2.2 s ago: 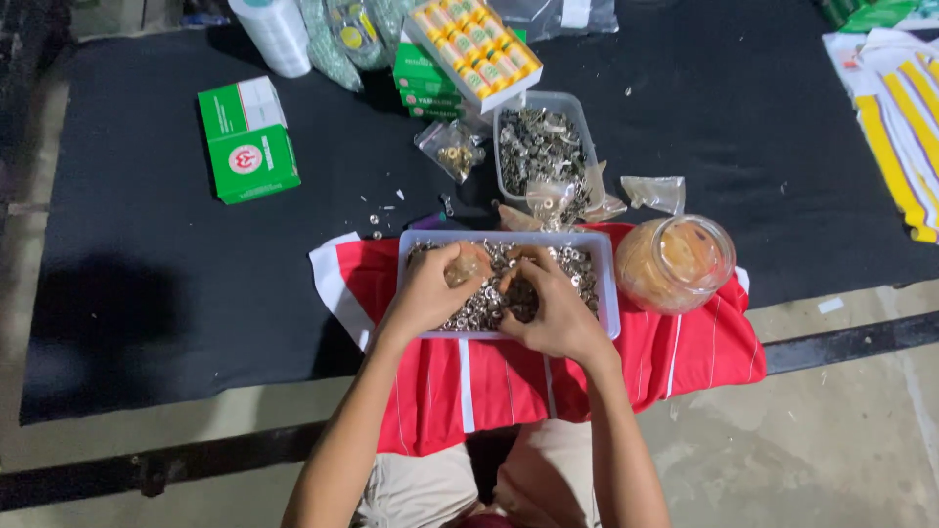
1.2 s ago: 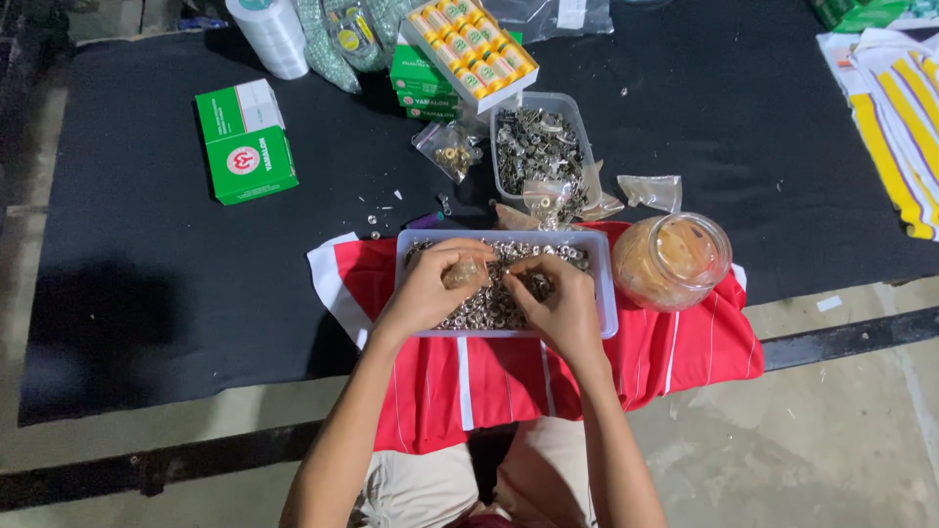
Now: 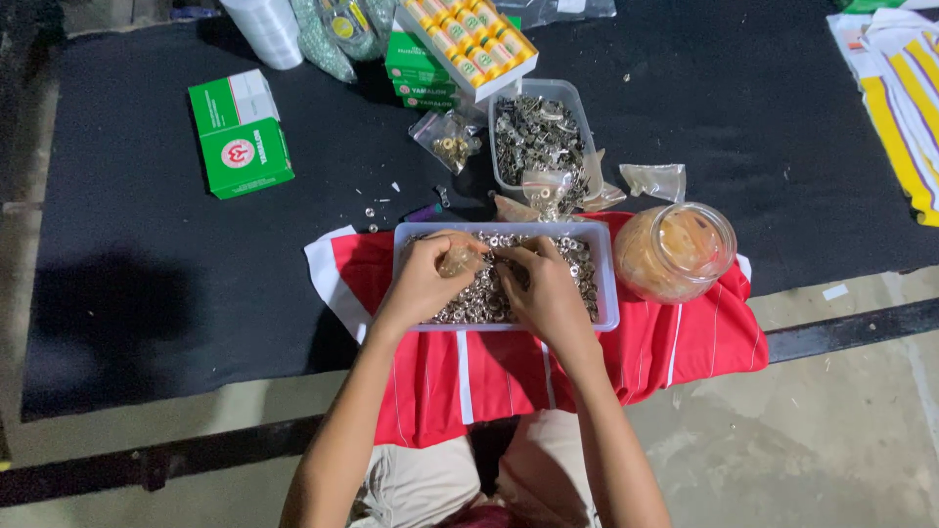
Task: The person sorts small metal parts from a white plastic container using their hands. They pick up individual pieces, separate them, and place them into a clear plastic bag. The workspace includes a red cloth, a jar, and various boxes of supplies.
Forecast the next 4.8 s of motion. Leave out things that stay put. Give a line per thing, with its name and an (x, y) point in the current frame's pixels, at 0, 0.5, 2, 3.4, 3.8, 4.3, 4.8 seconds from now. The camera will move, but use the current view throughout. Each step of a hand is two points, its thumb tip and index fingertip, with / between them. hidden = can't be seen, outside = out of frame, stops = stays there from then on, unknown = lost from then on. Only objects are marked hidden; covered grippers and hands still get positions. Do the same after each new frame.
small clear plastic bag of metal parts: (458, 260) (454, 255) (464, 264) (450, 239) (466, 275) stops
left hand: (475, 271)/(483, 255) (468, 268)/(476, 258) (489, 276)/(490, 248) (485, 244)/(471, 237) (491, 281)/(482, 273) (491, 283)/(474, 268) (484, 286)/(464, 253)
right hand: (503, 268)/(494, 254) (486, 258)/(488, 253) (510, 265)/(518, 254) (536, 275)/(542, 255) (540, 280)/(542, 249) (537, 279)/(538, 255) (526, 290)/(522, 269)

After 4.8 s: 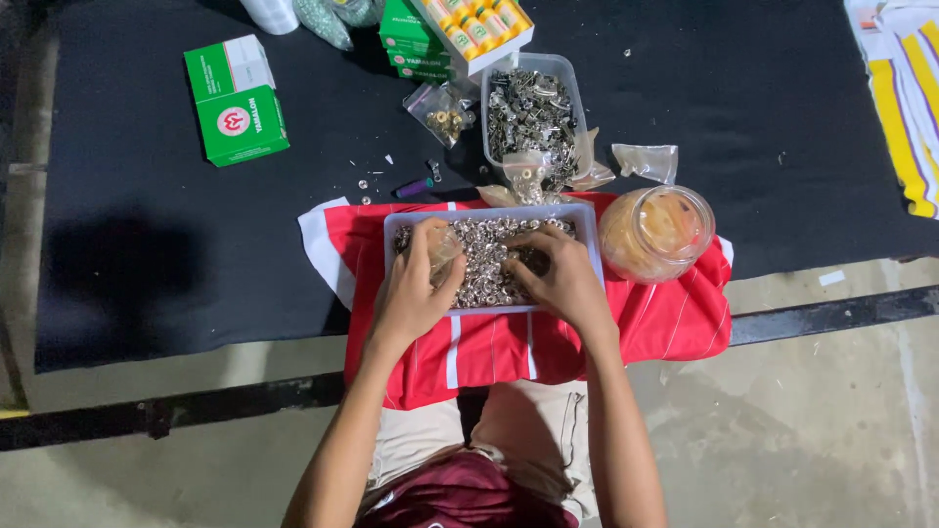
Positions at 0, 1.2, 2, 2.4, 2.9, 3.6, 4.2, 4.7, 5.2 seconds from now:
small clear plastic bag of metal parts: (442, 249) (453, 250) (452, 253) (457, 256) (463, 275) (461, 273) (453, 275) stops
left hand: (465, 260)/(447, 227) (469, 261)/(459, 236) (468, 262)/(454, 243) (469, 264)/(457, 243) (473, 294)/(481, 261) (477, 283)/(482, 257) (474, 289)/(483, 266) (469, 287)/(470, 243) (471, 283)/(472, 242)
right hand: (506, 265)/(504, 245) (515, 275)/(517, 263) (496, 280)/(495, 266) (502, 265)/(498, 258) (489, 278)/(487, 268) (496, 271)/(492, 259) (487, 286)/(484, 278) (486, 288)/(481, 270) (486, 285)/(481, 270)

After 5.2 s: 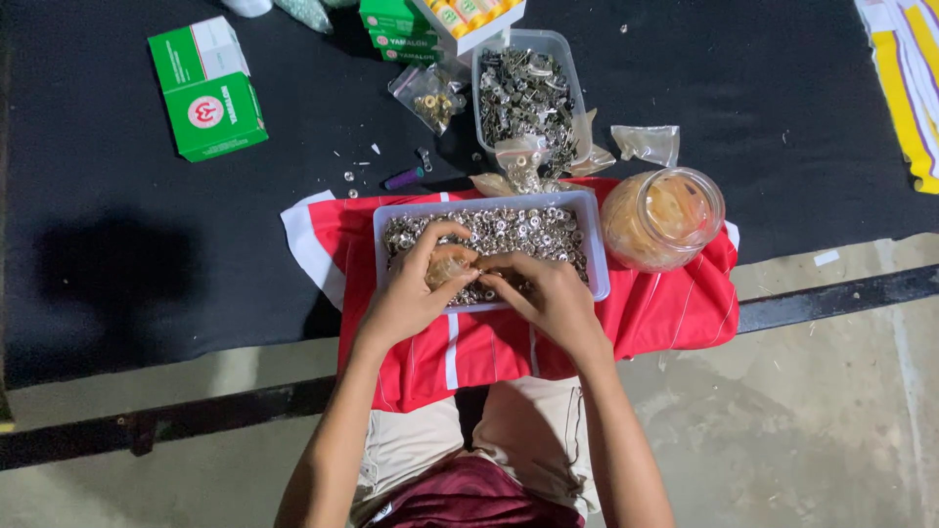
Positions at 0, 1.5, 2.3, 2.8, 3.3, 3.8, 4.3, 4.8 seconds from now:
small clear plastic bag of metal parts: (446, 268) (409, 247) (437, 260) (433, 259) (450, 253) (432, 237) (443, 262) (439, 261)
left hand: (469, 279)/(468, 235) (431, 255)/(420, 233) (461, 253)/(466, 247) (459, 248)/(467, 249) (464, 260)/(463, 239) (441, 237)/(440, 228) (460, 265)/(450, 248) (465, 263)/(447, 246)
right hand: (485, 281)/(479, 265) (476, 276)/(489, 237) (482, 272)/(486, 245) (479, 272)/(478, 243) (501, 243)/(494, 236) (501, 256)/(484, 237) (472, 272)/(471, 252) (475, 268)/(473, 251)

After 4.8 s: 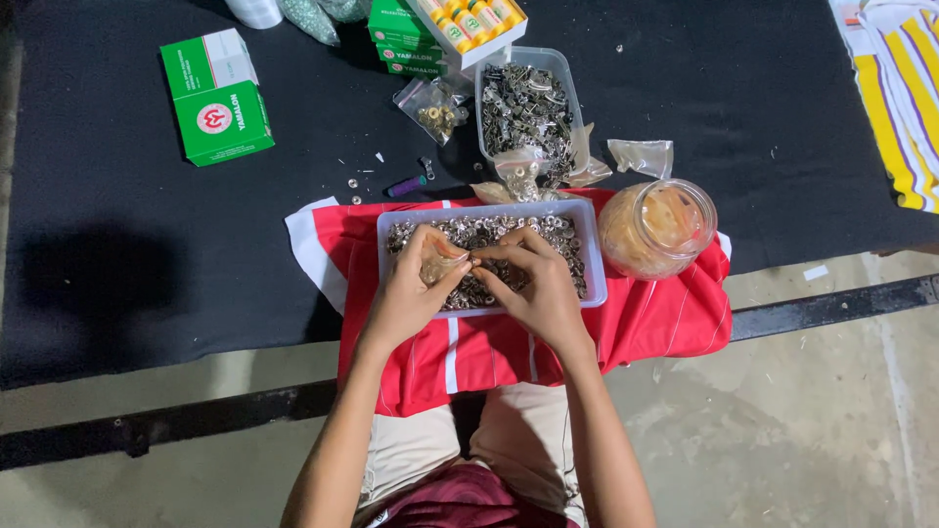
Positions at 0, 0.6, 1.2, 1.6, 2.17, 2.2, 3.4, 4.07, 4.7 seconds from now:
small clear plastic bag of metal parts: (442, 265) (438, 263) (445, 259) (453, 267) (457, 267) (458, 267) (463, 270) (465, 277) (556, 164)
left hand: (467, 267)/(449, 250) (462, 262)/(445, 253) (463, 266)/(459, 253) (470, 280)/(473, 259) (470, 272)/(474, 265) (469, 271)/(475, 265) (460, 284)/(473, 265) (460, 286)/(472, 263) (494, 284)/(470, 245)
right hand: (477, 272)/(475, 255) (482, 267)/(476, 254) (493, 273)/(487, 259) (490, 274)/(487, 260) (488, 266)/(486, 256) (488, 266)/(485, 256) (484, 268)/(493, 254) (474, 279)/(473, 259) (560, 166)/(556, 145)

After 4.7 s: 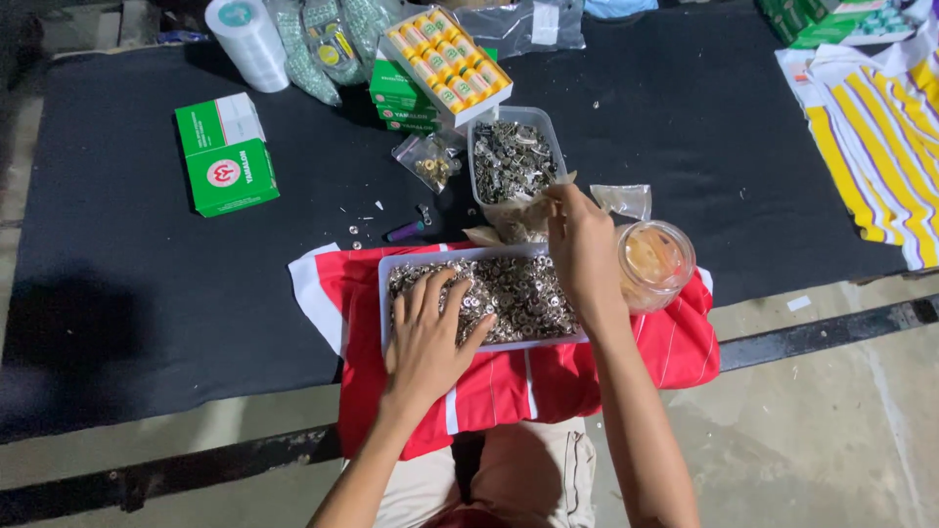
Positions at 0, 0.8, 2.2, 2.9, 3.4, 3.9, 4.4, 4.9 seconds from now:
small empty clear plastic bag: hidden hidden (516, 301) (486, 359) (478, 360) (475, 374) (474, 333) (484, 358)
left hand: (491, 321)/(467, 285) (490, 320)/(472, 289) (536, 304)/(529, 301) (492, 360)/(487, 361) (458, 359)/(463, 372) (451, 360)/(456, 369) (441, 359)/(449, 310) (471, 352)/(476, 330)
right hand: (549, 211)/(544, 193) (544, 217)/(544, 203) (529, 312)/(546, 297) (526, 352)/(541, 326) (505, 388)/(510, 361) (504, 395)/(506, 362) (497, 377)/(499, 382) (509, 373)/(508, 344)

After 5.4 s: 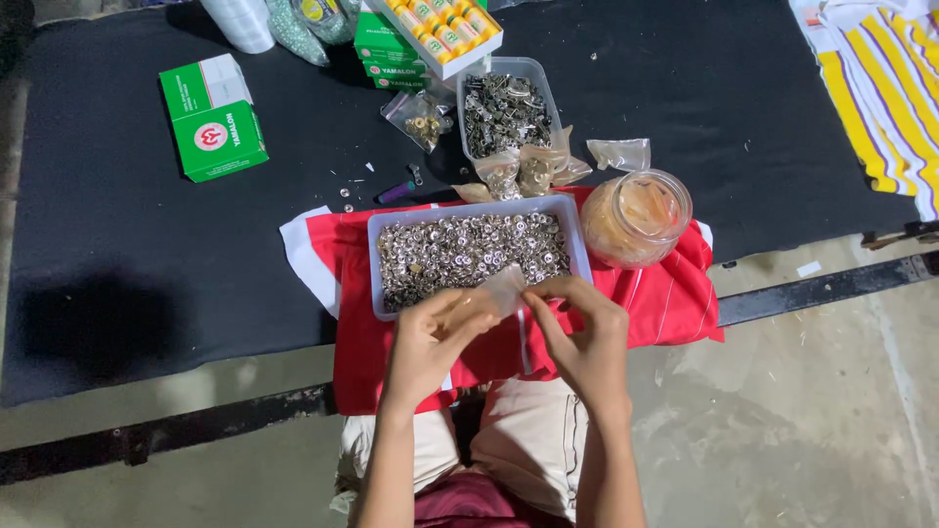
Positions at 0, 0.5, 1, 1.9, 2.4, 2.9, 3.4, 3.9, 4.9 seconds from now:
small empty clear plastic bag: (497, 293) (483, 300) (491, 301) (478, 307) (477, 298) (475, 311) (474, 243) (451, 241) (447, 241)
left hand: (491, 321)/(491, 296) (454, 296)/(465, 294) (465, 326)/(474, 303) (473, 317)/(486, 297) (485, 318)/(497, 295) (450, 308)/(462, 306) (482, 252)/(488, 232) (471, 257)/(459, 221) (477, 257)/(464, 219)
right hand: (528, 297)/(527, 298) (507, 298)/(516, 291) (507, 299)/(508, 292) (487, 323)/(492, 309) (489, 310)/(481, 297) (521, 300)/(507, 288) (496, 242)/(490, 229) (483, 248)/(480, 223) (494, 243)/(491, 221)

